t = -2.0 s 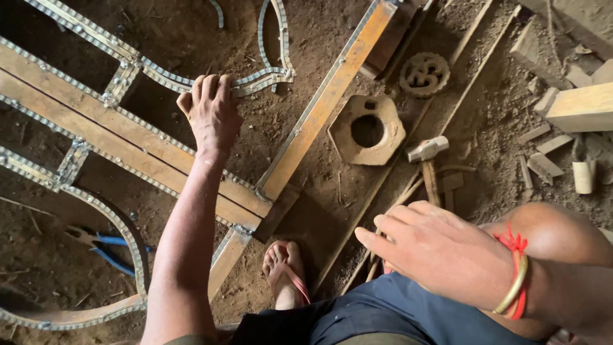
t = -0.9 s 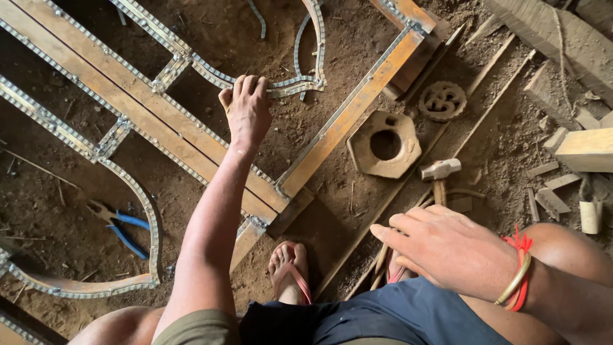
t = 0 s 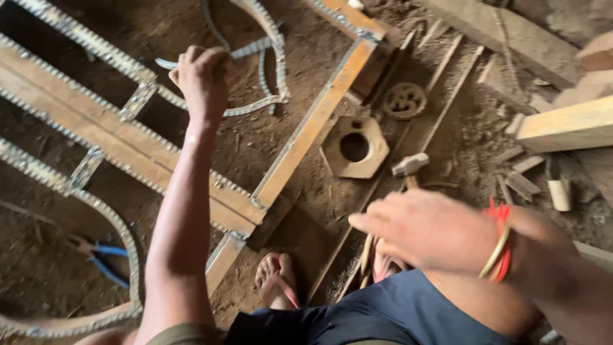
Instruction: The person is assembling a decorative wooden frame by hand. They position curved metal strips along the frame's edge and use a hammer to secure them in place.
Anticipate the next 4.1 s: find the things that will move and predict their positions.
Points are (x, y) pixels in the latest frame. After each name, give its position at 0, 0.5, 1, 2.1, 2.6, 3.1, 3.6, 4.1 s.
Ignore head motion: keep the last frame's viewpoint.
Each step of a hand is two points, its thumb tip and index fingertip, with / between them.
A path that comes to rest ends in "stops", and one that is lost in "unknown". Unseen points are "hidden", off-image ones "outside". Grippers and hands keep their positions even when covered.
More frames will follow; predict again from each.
curved metal strip: (213, 60) (357, 126) (360, 158) (361, 160) (357, 159) (369, 156) (378, 154) (357, 115)
hammer with wooden handle: (412, 182) (412, 182) (436, 192) (434, 145) (434, 147) (419, 158) (452, 180) (435, 260)
left hand: (222, 60)/(228, 56) (358, 124)/(349, 120) (345, 159)/(344, 153) (349, 167)/(351, 161) (346, 164)/(347, 160) (354, 162)/(355, 159) (362, 158)/(361, 158) (385, 51)/(377, 84)
right hand: (386, 251)/(353, 219) (440, 148)/(434, 130) (435, 216)/(440, 213) (435, 176)/(440, 173) (435, 175)/(433, 167) (426, 182)/(426, 176) (443, 213)/(441, 207) (587, 147)/(584, 100)

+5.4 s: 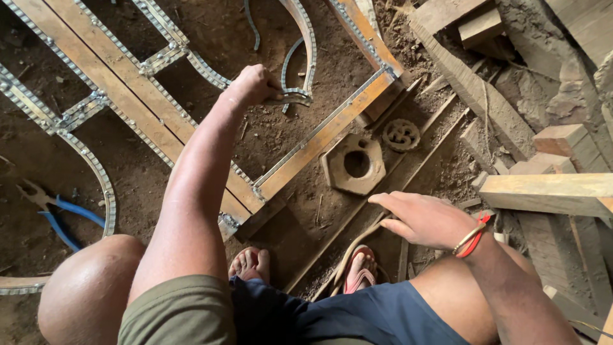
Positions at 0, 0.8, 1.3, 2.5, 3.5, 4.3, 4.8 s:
curved metal strip: (249, 89) (248, 76) (245, 89) (241, 86) (251, 90) (255, 88) (253, 85)
left hand: (278, 96)/(281, 91) (281, 87)/(281, 80) (273, 95)/(271, 87) (271, 94)/(267, 87) (274, 99)/(274, 85) (281, 100)/(276, 84) (273, 90)/(272, 77)
right hand: (384, 224)/(373, 199) (380, 223)/(367, 197) (379, 223)/(366, 198) (385, 224)/(371, 198) (388, 233)/(373, 206) (393, 233)/(376, 204) (394, 229)/(376, 202)

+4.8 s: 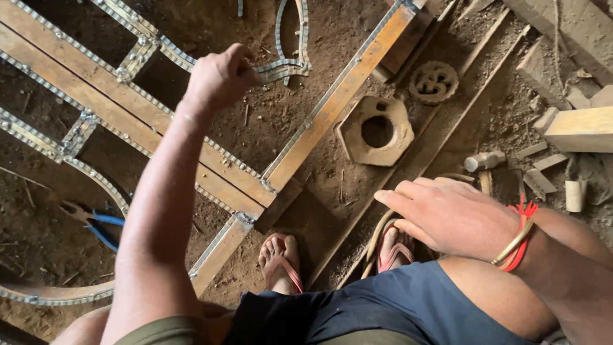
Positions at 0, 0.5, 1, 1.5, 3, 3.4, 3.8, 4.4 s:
curved metal strip: (230, 72) (231, 72) (226, 66) (315, 86) (360, 143) (361, 137) (356, 137) (353, 138)
hammer with wooden handle: (486, 179) (486, 179) (486, 179) (486, 179) (486, 179) (486, 179) (523, 204) (542, 215)
left hand: (253, 73)/(248, 58) (235, 65)/(250, 60) (247, 68)/(250, 62) (336, 78)/(334, 84) (339, 156)/(340, 166) (341, 150)/(340, 155) (311, 162)/(316, 157) (309, 158)/(314, 155)
right hand: (398, 228)/(377, 195) (399, 230)/(382, 197) (399, 219)/(380, 186) (383, 105)/(379, 65) (447, 207)/(460, 197) (456, 217)/(466, 210) (480, 188)/(494, 183) (481, 180)/(489, 175)

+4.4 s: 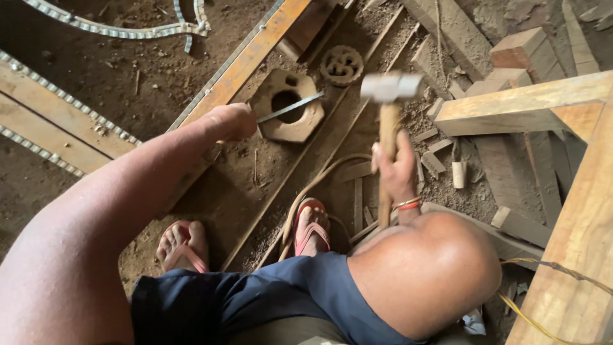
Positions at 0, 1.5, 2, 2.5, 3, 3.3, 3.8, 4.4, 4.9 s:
curved metal strip: (270, 116) (283, 115) (283, 107) (321, 28) outside outside (81, 11) (88, 12) (91, 17)
hammer with wooden handle: (388, 129) (313, 119) (335, 157) (312, 207) stops
left hand: (223, 135)/(228, 132) (259, 128)/(256, 131) (264, 126)/(260, 130) (303, 82)/(308, 80) outside (117, 6)/(120, 0) (103, 17)/(111, 13) (109, 16)/(118, 17) (121, 19)/(120, 17)
right hand: (377, 146)/(384, 141) (310, 138)/(315, 140) (329, 175)/(333, 181) (452, 103)/(453, 73) (265, 196)/(247, 154) (263, 182)/(254, 153) (260, 183)/(250, 154) stops

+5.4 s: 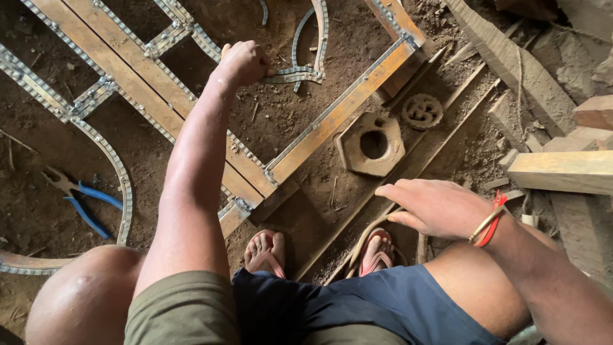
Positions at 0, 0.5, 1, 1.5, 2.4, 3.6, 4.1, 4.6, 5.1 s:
left hand: (273, 70)/(268, 74) (269, 71)/(271, 65) (269, 72)/(270, 71) (268, 73)/(270, 69) (268, 81)/(270, 69) (262, 92)/(265, 77) (260, 91)/(261, 79) (260, 87)/(260, 74) (263, 79)/(261, 78)
right hand: (391, 217)/(378, 191) (393, 218)/(377, 192) (392, 218)/(378, 192) (393, 220)/(379, 193) (396, 218)/(383, 190) (410, 209)/(394, 183) (414, 217)/(396, 191) (408, 224)/(395, 195) (394, 220)/(380, 192)

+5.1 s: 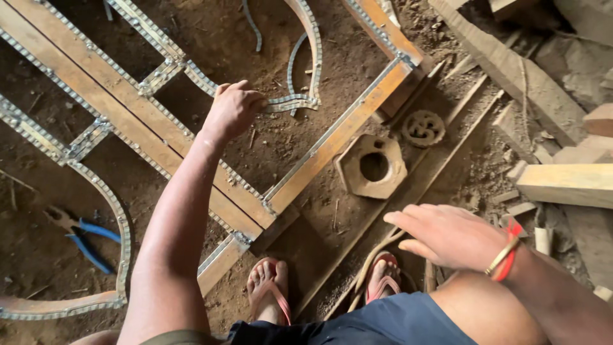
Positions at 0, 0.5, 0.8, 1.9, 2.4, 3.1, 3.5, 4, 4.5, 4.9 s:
curved metal strip: (243, 100) (243, 102) (242, 101) (363, 127) (372, 203) (368, 204) (367, 203) (368, 202) (369, 202) (373, 195)
hammer with wooden handle: (430, 274) (430, 274) (430, 274) (430, 274) (425, 243) (473, 212) (413, 197) (408, 203) (558, 235) (446, 205)
left hand: (267, 105)/(265, 104) (262, 102)/(260, 98) (261, 101)/(258, 96) (353, 119)/(365, 125) (365, 208)/(361, 214) (365, 215)/(366, 221) (364, 217)/(363, 225) (364, 216)/(363, 218) (368, 212)/(367, 218) (370, 204)/(368, 210)
right hand: (403, 247)/(388, 218) (399, 248)/(385, 219) (399, 249)/(384, 219) (528, 199)/(511, 169) (417, 254)/(434, 246) (459, 228)/(457, 219) (416, 216)/(419, 219) (409, 221)/(418, 226) (469, 222)/(466, 214) (435, 227)/(444, 241)

